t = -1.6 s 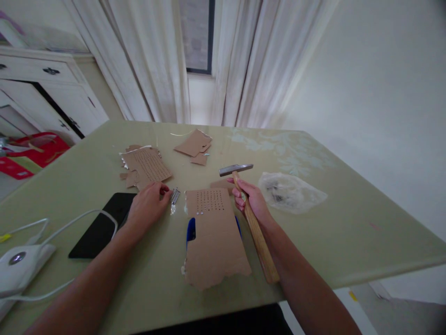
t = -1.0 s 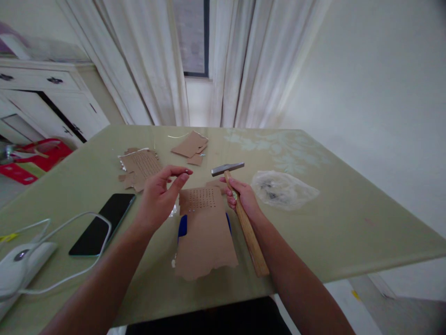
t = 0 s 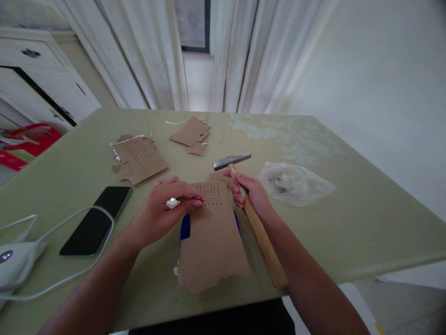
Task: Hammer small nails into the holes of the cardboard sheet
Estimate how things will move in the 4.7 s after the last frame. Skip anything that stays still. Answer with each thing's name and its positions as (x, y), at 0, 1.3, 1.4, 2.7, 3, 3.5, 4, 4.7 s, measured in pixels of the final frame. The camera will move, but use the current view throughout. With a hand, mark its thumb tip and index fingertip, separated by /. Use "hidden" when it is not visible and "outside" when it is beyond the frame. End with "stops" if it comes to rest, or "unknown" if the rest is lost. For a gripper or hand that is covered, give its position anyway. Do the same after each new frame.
hammer with wooden handle: (250, 212) (250, 212) (250, 212) (289, 297) (295, 312) (284, 313) (285, 320) (264, 299)
left hand: (202, 199)/(202, 203) (202, 200)/(202, 204) (202, 200)/(202, 204) (205, 202)/(204, 208) (205, 203)/(206, 208) (207, 205)/(208, 212) (215, 232)/(214, 199) (216, 232)/(215, 198)
right hand: (232, 172)/(225, 174) (231, 173)/(223, 175) (231, 173)/(223, 175) (219, 212)/(238, 242) (218, 210)/(238, 242) (218, 216)/(236, 249) (223, 221)/(240, 256) (218, 222)/(232, 251)

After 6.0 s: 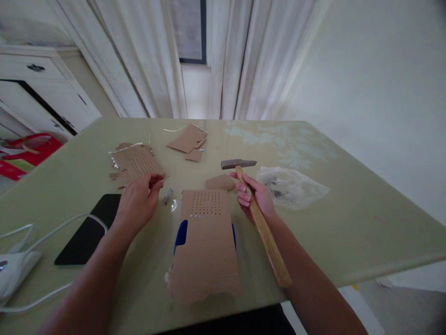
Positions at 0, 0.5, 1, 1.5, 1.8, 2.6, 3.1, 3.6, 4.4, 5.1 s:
hammer with wooden handle: (257, 217) (254, 215) (254, 215) (254, 216) (254, 216) (293, 333) (290, 321) (269, 316) (259, 207) (258, 215)
small metal nail: (164, 179) (201, 208) (202, 208) (202, 208) (203, 209) (207, 209) (207, 210) (206, 212) (204, 215) (204, 215)
left hand: (162, 184)/(164, 182) (199, 207)/(199, 208) (201, 209)/(202, 211) (201, 208)/(202, 212) (201, 210)/(202, 212) (207, 212)/(207, 214) (207, 213)/(208, 215) (213, 229)/(209, 210) (163, 183)/(165, 181) (158, 186)/(158, 188)
right hand: (240, 173)/(232, 173) (237, 173)/(230, 176) (236, 174)/(229, 175) (236, 174)/(230, 176) (235, 174)/(227, 176) (216, 225)/(236, 263) (222, 219)/(238, 254) (214, 230)/(229, 261) (245, 164)/(235, 162) (242, 172)/(232, 170)

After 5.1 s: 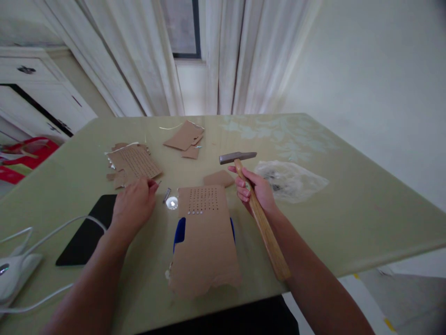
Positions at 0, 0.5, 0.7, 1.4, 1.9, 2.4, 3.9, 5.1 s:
hammer with wooden handle: (256, 209) (253, 211) (252, 211) (253, 211) (253, 212) (297, 290) (277, 289) (258, 211)
small metal nail: (157, 184) (202, 206) (202, 205) (202, 206) (204, 207) (211, 201) hidden (208, 213)
left hand: (156, 185)/(156, 187) (195, 203)/(198, 204) (198, 204)/(201, 205) (199, 205)/(202, 207) (201, 206)/(204, 210) (206, 207)/(209, 208) (217, 220)/(213, 200) (166, 191)/(163, 195)
right hand: (239, 167)/(229, 166) (235, 169)/(227, 170) (234, 169)/(226, 170) (234, 169)/(226, 171) (233, 169)/(224, 171) (232, 208)/(246, 242) (221, 219)/(236, 244) (238, 170)/(230, 172)

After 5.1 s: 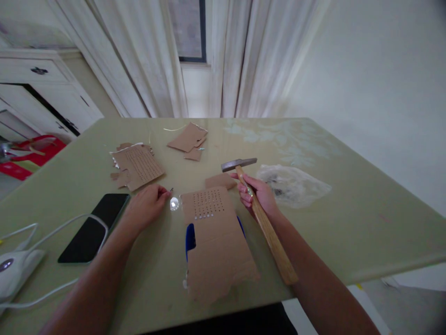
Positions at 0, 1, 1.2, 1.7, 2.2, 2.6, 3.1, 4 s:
hammer with wooden handle: (260, 215) (257, 214) (256, 214) (256, 214) (257, 214) (300, 270) (320, 317) (291, 302)
small metal nail: (171, 191) (211, 205) (212, 205) (214, 205) (215, 205) (219, 203) (222, 203) hidden
left hand: (168, 191)/(164, 196) (212, 205)/(210, 205) (214, 205)/(211, 205) (212, 205)/(212, 205) (213, 206)/(214, 207) (216, 206)/(216, 207) (220, 207)/(221, 209) (227, 225)/(220, 206)
right hand: (240, 173)/(232, 175) (238, 173)/(230, 175) (237, 174)/(229, 176) (237, 174)/(229, 176) (237, 174)/(229, 177) (247, 200)/(257, 228) (245, 208)/(262, 246) (237, 225)/(252, 255)

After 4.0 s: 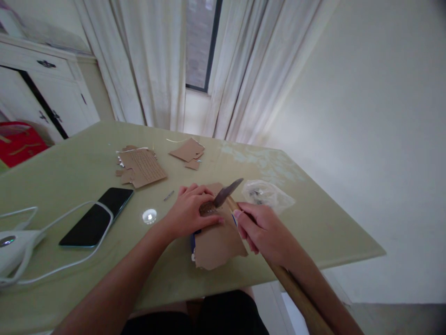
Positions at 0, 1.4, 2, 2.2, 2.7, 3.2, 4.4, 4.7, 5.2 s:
hammer with wooden handle: (268, 258) (242, 217) (240, 217) (241, 217) (240, 217) (264, 226) (285, 267) (277, 237) (246, 214)
right hand: (235, 213)/(243, 234) (228, 185)/(221, 189) (228, 185)/(222, 187) (229, 185)/(222, 187) (228, 185)/(221, 187) (241, 188)/(239, 198) (241, 211)/(252, 234) (242, 194)/(244, 208) (235, 181)/(227, 182)

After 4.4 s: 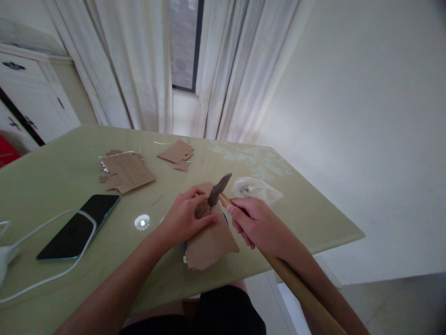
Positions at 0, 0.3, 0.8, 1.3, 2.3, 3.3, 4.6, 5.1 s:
hammer with wooden handle: (268, 256) (262, 229) (236, 210) (233, 211) (234, 211) (285, 253) (288, 249) (289, 249)
perforated cardboard sheet with red underside: (208, 233) (208, 233) (208, 233) (208, 233) (208, 233) (208, 233) (207, 232) (214, 209)
small metal nail: (157, 200) (157, 200) (158, 199) (208, 203) (213, 208) (218, 208) (217, 211) (218, 202)
left hand: (215, 216)/(214, 203) (209, 202)/(204, 183) (154, 198)/(151, 204) (203, 200)/(202, 199) (213, 208)/(213, 208) (217, 210)/(219, 213) (191, 206)/(202, 202) (194, 195)/(200, 196)
right hand: (227, 207)/(238, 228) (229, 191)/(231, 204) (224, 179)/(216, 181) (221, 181)/(215, 183) (221, 180)/(215, 183) (245, 199)/(255, 223) (254, 196)/(262, 217) (255, 196)/(262, 217)

